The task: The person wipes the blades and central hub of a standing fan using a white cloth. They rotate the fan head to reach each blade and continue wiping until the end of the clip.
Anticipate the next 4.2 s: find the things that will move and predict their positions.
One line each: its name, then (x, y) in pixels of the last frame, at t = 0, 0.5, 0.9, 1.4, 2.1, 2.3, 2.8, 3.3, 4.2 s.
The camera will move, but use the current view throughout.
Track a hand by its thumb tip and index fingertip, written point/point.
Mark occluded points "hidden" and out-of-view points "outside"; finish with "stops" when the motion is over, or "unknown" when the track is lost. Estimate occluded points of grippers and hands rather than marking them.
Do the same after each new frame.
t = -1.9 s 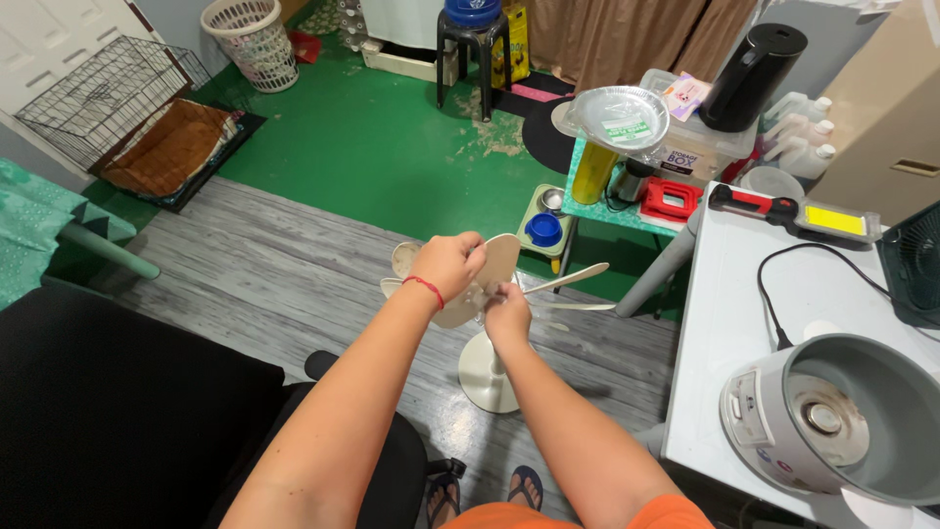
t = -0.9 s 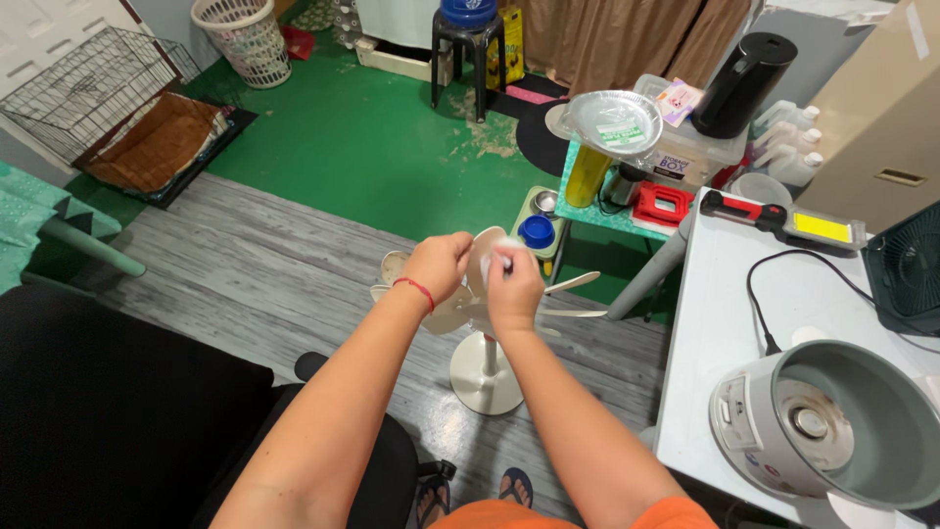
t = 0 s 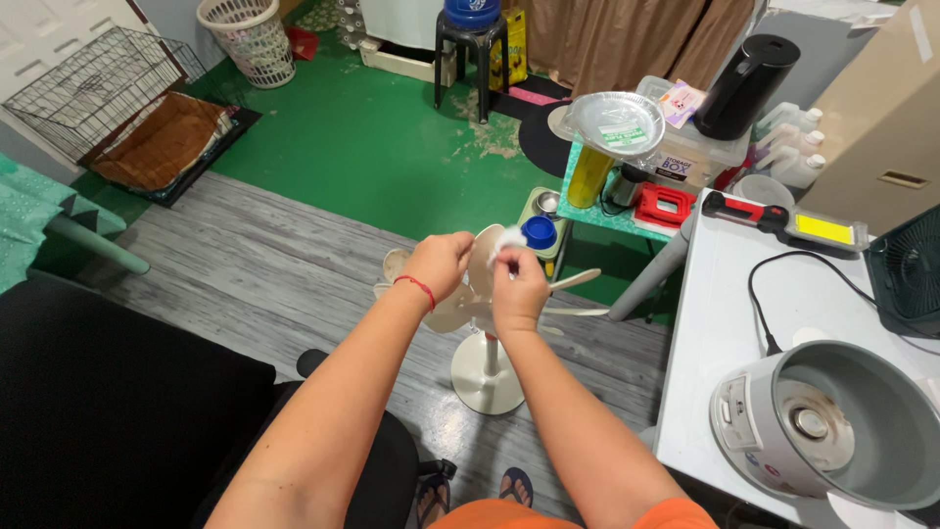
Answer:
white cloth: (508, 240) (547, 232) (523, 287) (513, 273) (522, 243) (535, 244) (538, 237) (507, 293) (507, 244)
left hand: (471, 247)/(472, 247) (448, 264)/(448, 266) (482, 269)/(476, 277) (472, 265)/(468, 276) (453, 304)/(449, 307) (433, 303)/(423, 298) (458, 283)/(453, 282) (465, 281)/(462, 280) (466, 280)/(465, 279)
right hand: (501, 257)/(503, 256) (554, 237)/(552, 221) (510, 245)/(497, 258) (500, 280)/(485, 268) (519, 249)/(518, 233) (539, 253)/(535, 238) (554, 238)/(550, 225) (511, 299)/(522, 283) (510, 255)/(505, 242)

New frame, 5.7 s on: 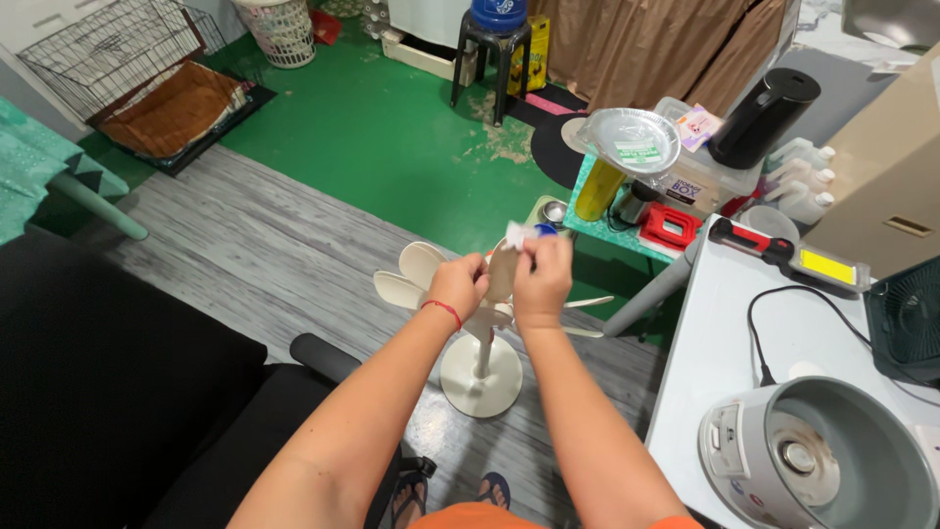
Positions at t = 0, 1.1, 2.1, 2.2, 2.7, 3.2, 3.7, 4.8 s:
white cloth: (520, 235) (530, 238) (507, 248) (500, 262) (503, 282) (499, 272) (512, 297) (504, 277)
left hand: (487, 277)/(484, 273) (488, 277)/(485, 272) (489, 275)/(484, 270) (485, 278)/(483, 270) (473, 279)/(485, 274) (468, 276)/(481, 273) (458, 281)/(457, 284) (507, 253)/(498, 253)
right hand: (524, 252)/(528, 247) (528, 240)/(536, 240) (508, 252)/(519, 250) (502, 266)/(511, 262) (501, 284)/(508, 278) (501, 272)/(511, 267) (521, 298)/(527, 295) (501, 270)/(497, 265)

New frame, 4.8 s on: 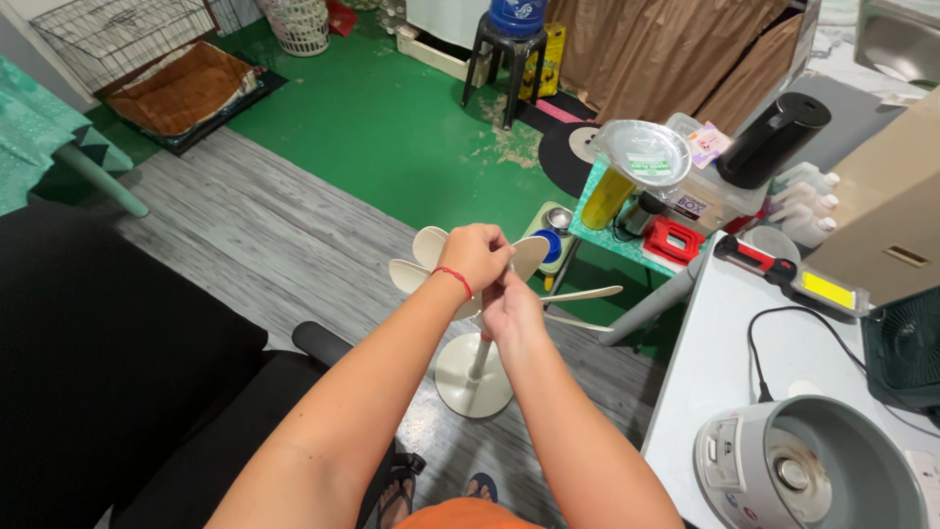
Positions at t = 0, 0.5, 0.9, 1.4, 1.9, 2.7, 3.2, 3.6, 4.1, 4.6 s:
white cloth: (507, 273) (601, 218) (510, 284) (544, 216) (503, 293) (545, 253) (527, 228) (526, 234) (528, 291) (545, 257)
left hand: (514, 249)/(504, 249) (482, 255)/(485, 239) (484, 284)/(495, 273) (491, 274)/(490, 269) (495, 265)/(493, 264) (498, 255)/(489, 255) (494, 253)/(486, 253) (497, 253)/(488, 252) stops
right hand: (504, 267)/(499, 261) (602, 232)/(617, 219) (511, 294)/(513, 284) (542, 224)/(548, 214) (502, 291)/(496, 284) (542, 241)/(535, 240) (531, 225)/(532, 223) (531, 236)/(531, 234) (533, 233)/(511, 268) (544, 183)/(509, 245)

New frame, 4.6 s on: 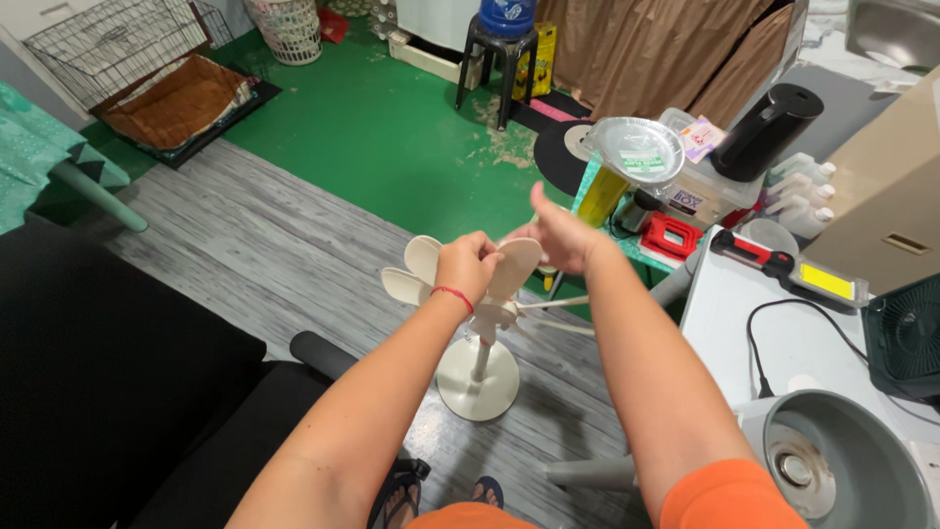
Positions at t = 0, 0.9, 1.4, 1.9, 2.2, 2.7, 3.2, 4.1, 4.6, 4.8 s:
white cloth: (542, 259) (600, 284) (534, 287) (530, 277) (543, 251) (538, 230) (532, 205) (511, 290) (527, 240) (538, 259)
left hand: (501, 255)/(492, 255) (494, 275)/(488, 272) (505, 265)/(495, 266) (505, 267)/(498, 265) (507, 266)/(499, 264) (509, 268)/(502, 265) (505, 265)/(497, 263) (501, 246)/(500, 248) (496, 241)/(494, 242) (495, 238)/(493, 240)
right hand: (540, 185)/(507, 247) (598, 295)/(597, 287) (539, 289)/(527, 277) (518, 289)/(525, 279) (537, 262)/(541, 253) (535, 251)/(532, 243) (533, 207)/(536, 196) (507, 289)/(510, 285) (535, 244)/(538, 240) (544, 262)/(544, 254)

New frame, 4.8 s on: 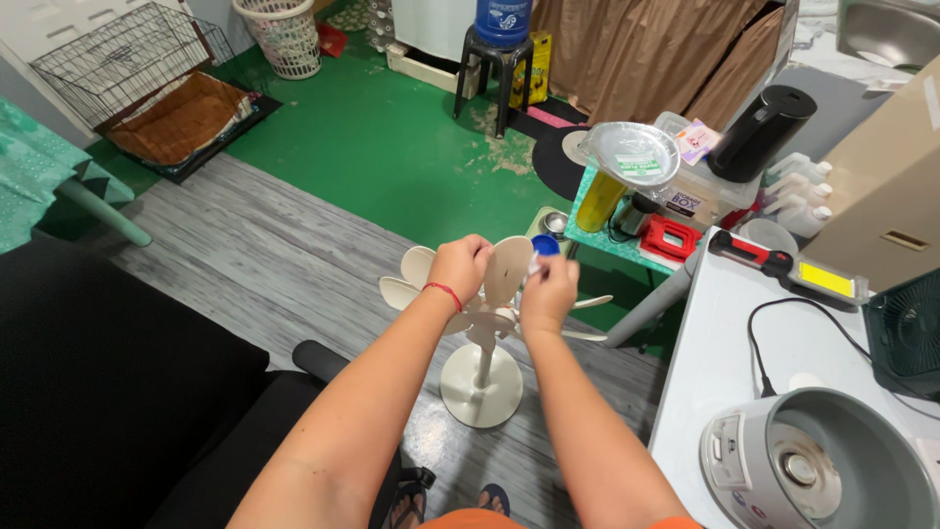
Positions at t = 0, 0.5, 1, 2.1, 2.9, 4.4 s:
white cloth: (535, 266) (525, 278) (505, 260) (534, 271) (528, 308) (489, 264)
left hand: (491, 247)/(490, 249) (485, 245)/(484, 247) (485, 246)/(485, 249) (481, 268)/(476, 271) (509, 282)/(507, 278) (478, 244)/(478, 244)
right hand: (540, 268)/(540, 261) (529, 286)/(534, 277) (506, 266)/(515, 260) (544, 290)/(536, 268) (532, 308)/(533, 300) (485, 283)/(488, 277)

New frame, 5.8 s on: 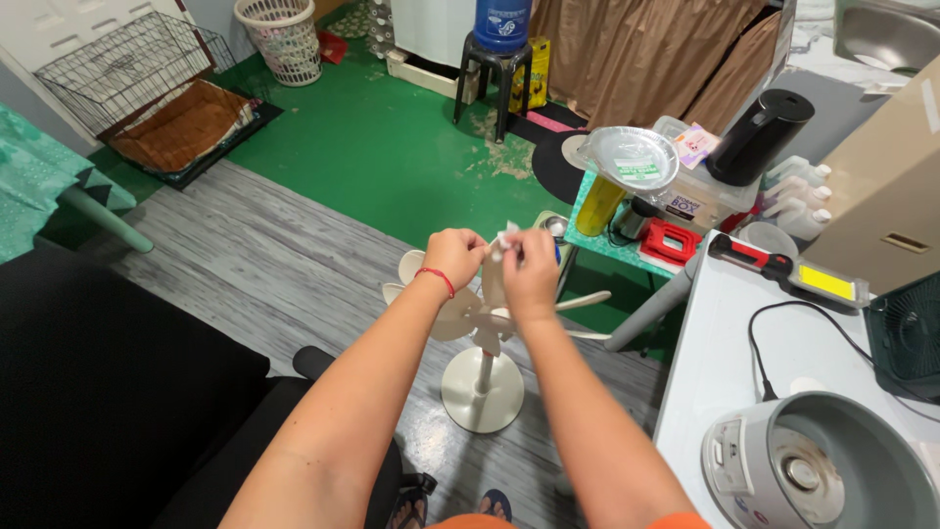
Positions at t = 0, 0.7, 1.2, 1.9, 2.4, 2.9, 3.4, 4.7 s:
white cloth: (507, 238) (544, 267) (508, 257) (501, 263) (499, 252) (499, 290) (499, 249) (528, 231)
left hand: (488, 249)/(484, 248) (406, 275)/(404, 271) (481, 267)/(478, 265) (480, 254)/(473, 258) (481, 255)/(475, 257) (481, 256)/(476, 260) (481, 239)/(484, 261) (493, 267)/(485, 263)
right hand: (511, 249)/(512, 242) (544, 267)/(541, 257) (511, 268)/(513, 256) (506, 272)/(511, 266) (505, 253)/(511, 250) (506, 291)/(513, 286) (503, 252)/(509, 247) (530, 233)/(533, 231)

